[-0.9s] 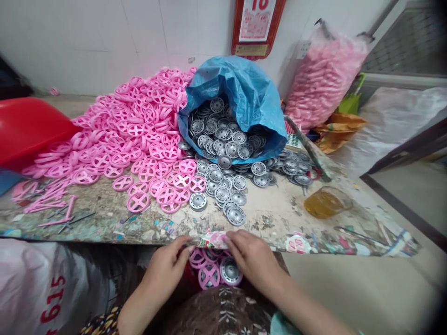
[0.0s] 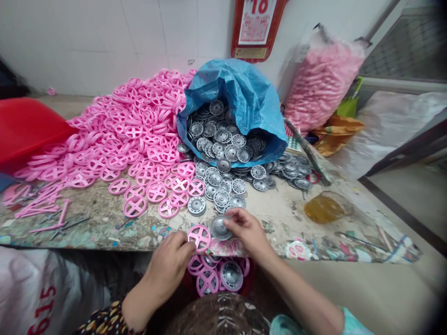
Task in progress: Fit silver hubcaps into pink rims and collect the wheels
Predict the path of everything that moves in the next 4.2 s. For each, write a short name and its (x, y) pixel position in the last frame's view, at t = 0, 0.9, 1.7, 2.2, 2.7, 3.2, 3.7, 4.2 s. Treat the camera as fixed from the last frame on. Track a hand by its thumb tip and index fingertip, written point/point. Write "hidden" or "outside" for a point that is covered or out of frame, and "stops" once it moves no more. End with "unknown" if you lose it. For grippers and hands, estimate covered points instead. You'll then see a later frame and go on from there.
pink rim: (199, 237) (204, 253) (205, 285) stops
silver hubcap: (221, 227) (204, 257) (205, 285) stops
pink rim: (168, 207) (168, 207) (168, 207) (169, 212) (196, 233) (203, 246) (202, 251) (210, 278)
silver hubcap: (231, 215) (231, 215) (230, 214) (238, 205) (198, 233) (203, 247) (202, 251) hidden
left hand: (190, 247)/(192, 248) (202, 259)/(200, 256) (195, 253)/(200, 248) (169, 220)/(170, 220) (192, 233)/(191, 226) (201, 241)/(202, 236) (202, 241)/(202, 241) (178, 224)/(180, 220)
right hand: (224, 220)/(225, 216) (208, 249)/(207, 251) (233, 221)/(231, 217) (238, 217)/(233, 203) (208, 229)/(201, 225) (205, 240)/(203, 236) (206, 240)/(204, 239) (211, 233)/(208, 233)

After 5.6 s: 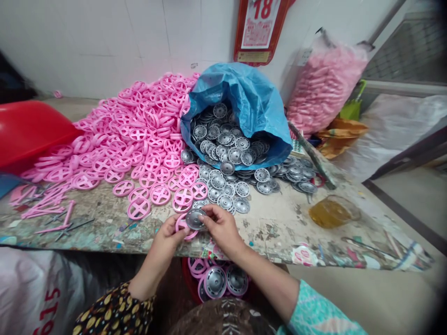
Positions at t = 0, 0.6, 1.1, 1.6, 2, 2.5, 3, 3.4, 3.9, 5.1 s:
pink rim: (186, 226) (202, 239) (209, 253) (230, 271) hidden hidden hidden hidden hidden hidden
silver hubcap: (196, 220) (202, 241) (208, 255) (230, 269) hidden hidden hidden hidden hidden hidden
pink rim: (183, 199) (183, 199) (183, 199) (183, 199) (183, 196) (211, 224) (217, 244) (222, 280) (216, 283) (216, 283)
silver hubcap: (242, 206) (242, 206) (242, 206) (242, 206) (243, 205) (222, 222) (217, 248) (223, 282) (216, 283) (216, 283)
pink rim: hidden hidden hidden hidden hidden (183, 203) (183, 203) (183, 203) (182, 220) (206, 251)
silver hubcap: hidden (201, 209) (201, 209) (201, 209) (201, 209) (201, 209) (201, 209) (201, 209) (200, 209) (206, 252)
left hand: (191, 227)/(188, 215) (202, 234)/(202, 231) (208, 245)/(208, 245) (181, 213)/(184, 211) (187, 197)/(178, 188) (207, 218)/(205, 215) (214, 236)/(213, 234) (198, 237)/(200, 235) (183, 219)/(181, 219) (209, 245)/(199, 242)
right hand: (201, 217)/(199, 212) (206, 234)/(204, 234) (210, 245)/(209, 245) (236, 222)/(232, 220) (240, 207)/(246, 199) (227, 219)/(225, 213) (217, 236)/(212, 235) (222, 264)/(216, 260) (202, 214)/(205, 203) (207, 247)/(206, 243)

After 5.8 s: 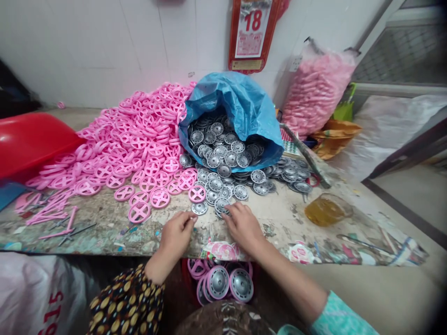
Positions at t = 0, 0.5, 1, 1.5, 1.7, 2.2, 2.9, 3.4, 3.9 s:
pink rim: (197, 194) (197, 193) (196, 220) (206, 235) (210, 240) (220, 272) stops
silver hubcap: (222, 207) (225, 208) (228, 204) (206, 237) (210, 243) (221, 271) stops
pink rim: (160, 197) (160, 197) (160, 197) (160, 197) (160, 197) (160, 197) (174, 214) (186, 231) (191, 240)
silver hubcap: (200, 207) (200, 207) (200, 207) (200, 207) (200, 207) (200, 207) (202, 219) (188, 228) (192, 243)
left hand: (194, 218)/(197, 216) (196, 199)/(196, 200) (189, 223)/(186, 221) (204, 232)/(202, 229) (209, 236)/(204, 235) (189, 225)/(191, 220) (172, 220)/(172, 220) (190, 237)/(183, 222) unknown
right hand: (224, 216)/(223, 209) (221, 211)/(221, 207) (226, 206)/(222, 203) (207, 232)/(207, 224) (210, 233)/(210, 234) (213, 245)/(212, 240) (202, 221)/(200, 211) (192, 221)/(192, 218) (194, 236)/(193, 235)

